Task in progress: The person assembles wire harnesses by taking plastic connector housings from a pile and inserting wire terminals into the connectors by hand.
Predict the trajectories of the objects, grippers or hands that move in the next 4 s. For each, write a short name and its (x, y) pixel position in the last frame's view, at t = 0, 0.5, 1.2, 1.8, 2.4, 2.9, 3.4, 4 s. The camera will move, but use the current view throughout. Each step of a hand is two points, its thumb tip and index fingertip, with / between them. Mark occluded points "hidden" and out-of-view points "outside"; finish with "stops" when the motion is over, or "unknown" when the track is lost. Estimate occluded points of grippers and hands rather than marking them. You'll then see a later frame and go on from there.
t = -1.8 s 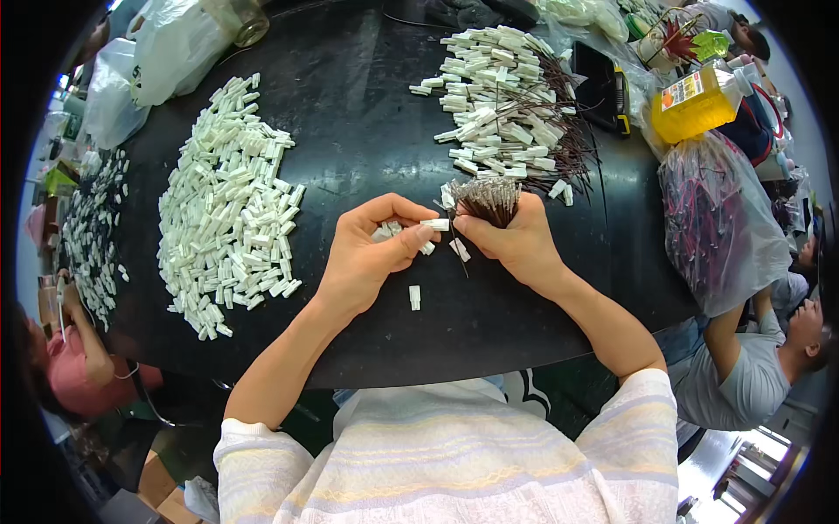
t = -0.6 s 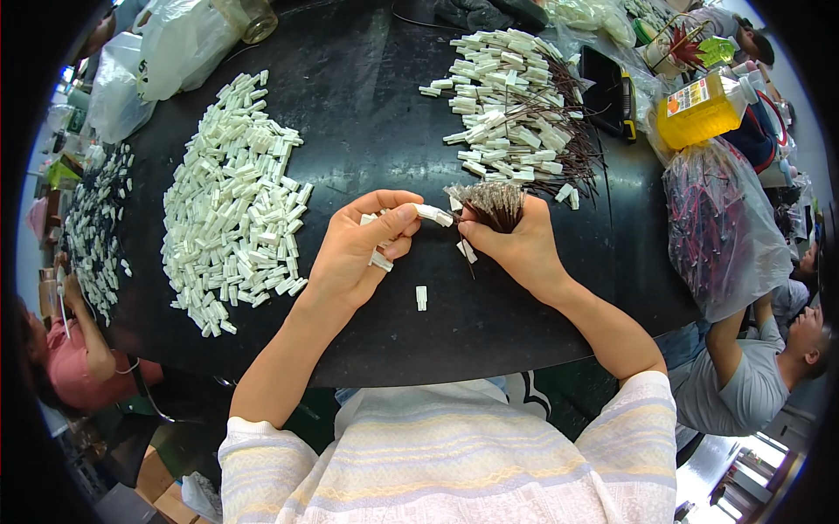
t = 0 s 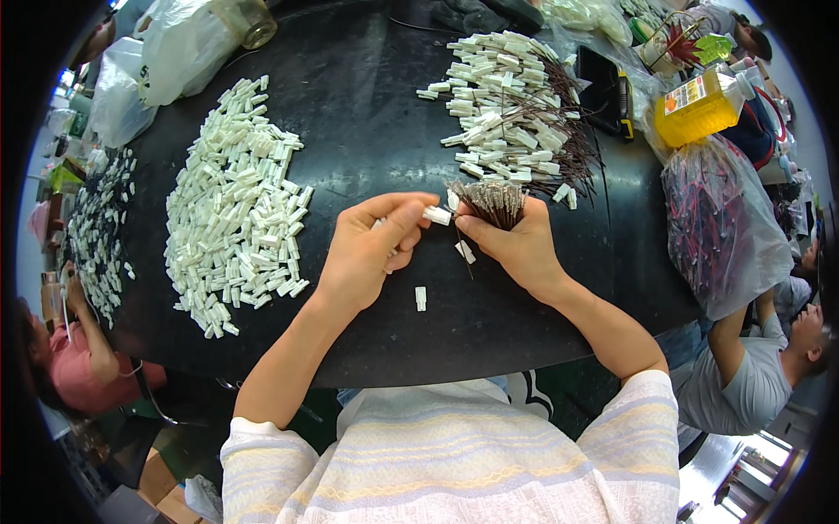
bundle of brown wires with metal terminals: (496, 204) (499, 194) (497, 193) (480, 211) (492, 191) (518, 180) (511, 171) (508, 188)
handful of white connector housings: (385, 236) (382, 234) (379, 235) (400, 240) (400, 239) (385, 229) (380, 214) (386, 232)
white connector housing: hidden hidden hidden hidden hidden (382, 258) (395, 320) (395, 320)
left hand: (418, 212)/(433, 201) (399, 205)/(416, 192) (394, 193)/(403, 194) (427, 213)/(418, 226) (420, 207)/(429, 207) (387, 194)/(407, 197) (398, 195)/(414, 192) (408, 203)/(431, 202)
right hand: (463, 219)/(462, 213) (469, 209)/(471, 203) (471, 215)/(469, 203) (463, 230)/(463, 213) (467, 209)/(468, 197) (487, 182)/(478, 186) (489, 185)/(485, 196) (479, 204)/(478, 195)

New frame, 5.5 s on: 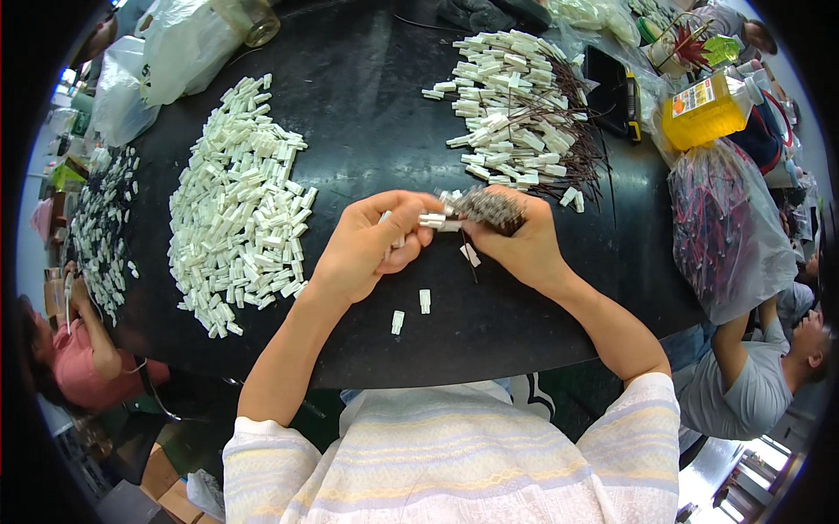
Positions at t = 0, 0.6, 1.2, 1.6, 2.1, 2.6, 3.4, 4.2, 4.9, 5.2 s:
bundle of brown wires with metal terminals: (492, 211) (503, 204) (498, 205) (498, 211) (498, 212) (549, 108) (508, 208) (502, 219) (545, 177) (590, 140)
handful of white connector housings: (392, 232) (371, 235) (375, 225) (390, 229) (388, 217) (381, 220) (391, 241) (391, 245) (389, 237) (396, 237)
left hand: (424, 221)/(436, 217) (395, 197)/(405, 187) (405, 208)/(412, 192) (431, 227)/(429, 219) (429, 219)/(430, 210) (375, 191)/(412, 176) (406, 202)/(419, 197) (405, 196)/(400, 222) (406, 191)/(424, 205) (459, 262)/(477, 244)
right hand: (471, 227)/(470, 218) (472, 216)/(480, 207) (471, 218)/(480, 210) (472, 226)/(477, 215) (474, 223)/(477, 211) (554, 123)/(549, 99) (475, 230)/(479, 228) (470, 246)/(475, 242) (512, 190)/(511, 177) (603, 143)/(596, 108)

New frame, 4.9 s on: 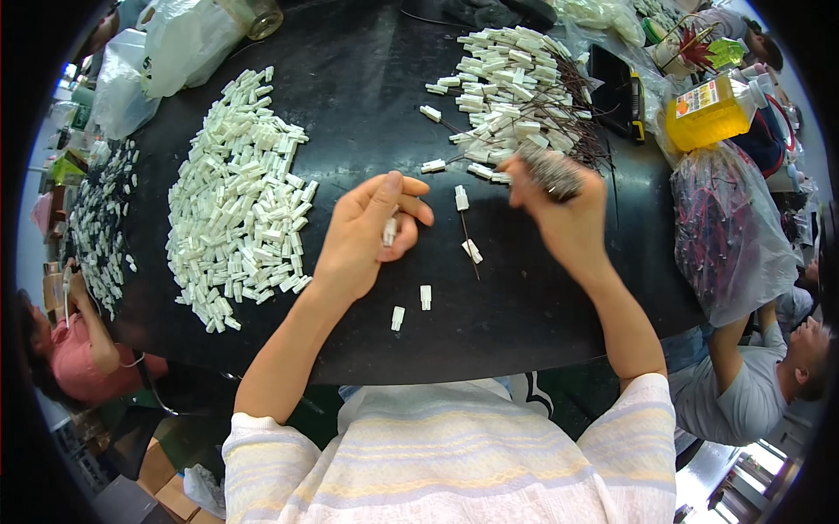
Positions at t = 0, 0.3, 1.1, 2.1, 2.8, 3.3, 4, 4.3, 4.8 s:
bundle of brown wires with metal terminals: (551, 173) (596, 137) (525, 206) (535, 196) (531, 192) (526, 197) (523, 203) (514, 211) (506, 215)
handful of white connector housings: (391, 231) (398, 231) (417, 232) (408, 216) (418, 233) (428, 210) (409, 228) (410, 238) (420, 223)
white connector with brown wire: (472, 250) (478, 254) (443, 192) hidden hidden hidden hidden hidden hidden
white connector with brown wire: (461, 198) (461, 198) (445, 192) (450, 167) stops
left hand: (409, 184)/(427, 198) (462, 258)/(480, 239) (426, 181)/(444, 185) (439, 201)/(441, 208) (444, 197)/(455, 198) (442, 213)/(451, 186) (425, 199)/(445, 204) (433, 199)/(437, 208) (455, 209)/(448, 217)
right hand: (516, 185)/(516, 172) (610, 140)/(604, 104) (486, 228)/(492, 222) (494, 206)/(496, 204) (492, 203)/(490, 200) (487, 208)/(493, 197) (486, 217)/(486, 210) (480, 226)/(481, 217) (478, 229)/(479, 217)

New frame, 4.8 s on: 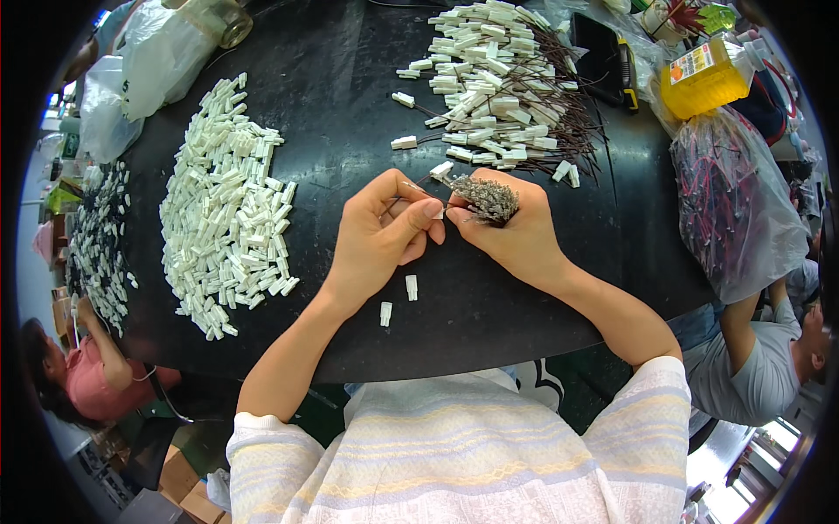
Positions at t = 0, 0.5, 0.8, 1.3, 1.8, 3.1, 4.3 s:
bundle of brown wires with metal terminals: (488, 200) (498, 193) (536, 146) (522, 164) (501, 202) (567, 99) (538, 179)
handful of white connector housings: (397, 216) (401, 226) (355, 249) hidden hidden hidden hidden
white connector housing: (412, 287) (412, 287) (412, 287) (403, 227) (391, 194) hidden hidden
white connector housing: (385, 313) (385, 313) (385, 313) (385, 313) (385, 313) (385, 313) (435, 247)
left hand: (432, 199)/(427, 207) (441, 219)/(440, 210) (407, 262)/(406, 216) (408, 238)/(406, 216) (380, 196)/(394, 177) (382, 178)/(388, 157) (439, 248)/(421, 249)
right hand: (459, 217)/(460, 204) (462, 215)/(462, 203) (494, 156)/(492, 150) (478, 170)/(480, 172) (467, 205)/(471, 192) (536, 90)/(528, 91) (510, 184)/(513, 202)

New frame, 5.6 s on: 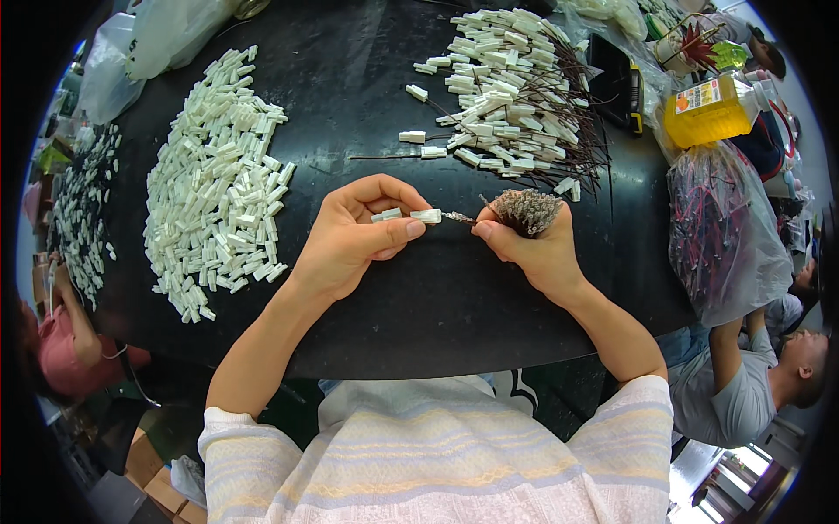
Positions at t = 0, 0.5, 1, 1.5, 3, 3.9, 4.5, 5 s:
bundle of brown wires with metal terminals: (526, 212) (511, 217) (523, 197) (513, 207) (515, 190) (504, 204) (501, 208) (508, 201)
white connector housing: (426, 216) (446, 231) (460, 194) (446, 220) (462, 183) hidden hidden hidden
left hand: (420, 228)/(420, 207) (438, 242)/(440, 226) (398, 181)/(425, 176) (411, 208)/(414, 202) (361, 168)/(392, 161) (421, 224)/(415, 207) (420, 231)/(422, 216) (425, 227)/(430, 217)
right hand: (479, 228)/(480, 228) (475, 231)/(477, 226) (493, 212)/(492, 208) (474, 225)/(479, 221) (489, 205)/(492, 204) (471, 224)/(476, 217) (471, 229)/(471, 214) (477, 219)/(472, 215)

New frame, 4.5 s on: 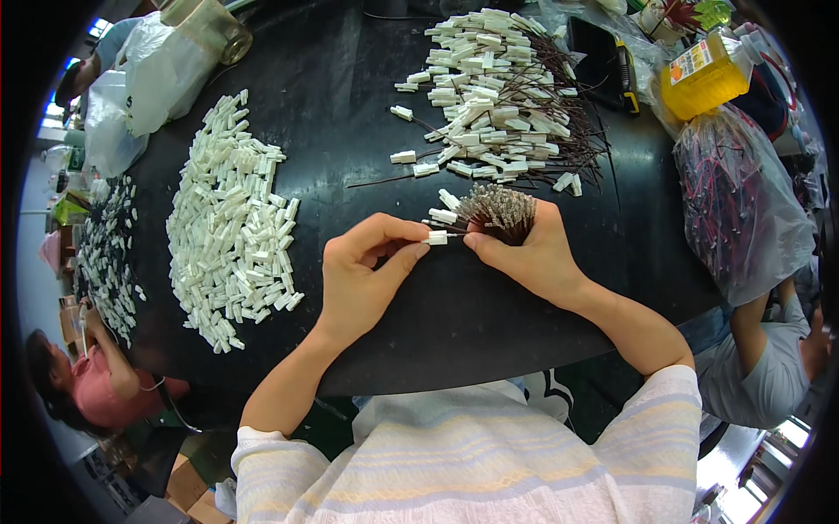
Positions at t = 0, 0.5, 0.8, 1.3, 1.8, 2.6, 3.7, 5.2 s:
bundle of brown wires with metal terminals: (499, 214) (505, 206) (532, 113) (628, 71) (561, 161) (548, 163) (533, 188) (542, 197)
handful of white connector housings: hidden hidden hidden hidden hidden (224, 148) (373, 216) (404, 238)
left hand: (423, 247)/(423, 232) (428, 242)/(431, 233) (454, 154)/(459, 132) (491, 167)/(464, 79) (352, 138)/(323, 85) (234, 135)/(231, 139) (378, 176)/(411, 178) (435, 239)/(446, 221)
right hand: (472, 239)/(471, 224) (476, 229)/(472, 224) (512, 130)/(508, 126) (621, 49)/(605, 54) (529, 156)/(517, 169) (519, 164)/(509, 179) (494, 211)/(498, 202) (499, 216)/(497, 216)

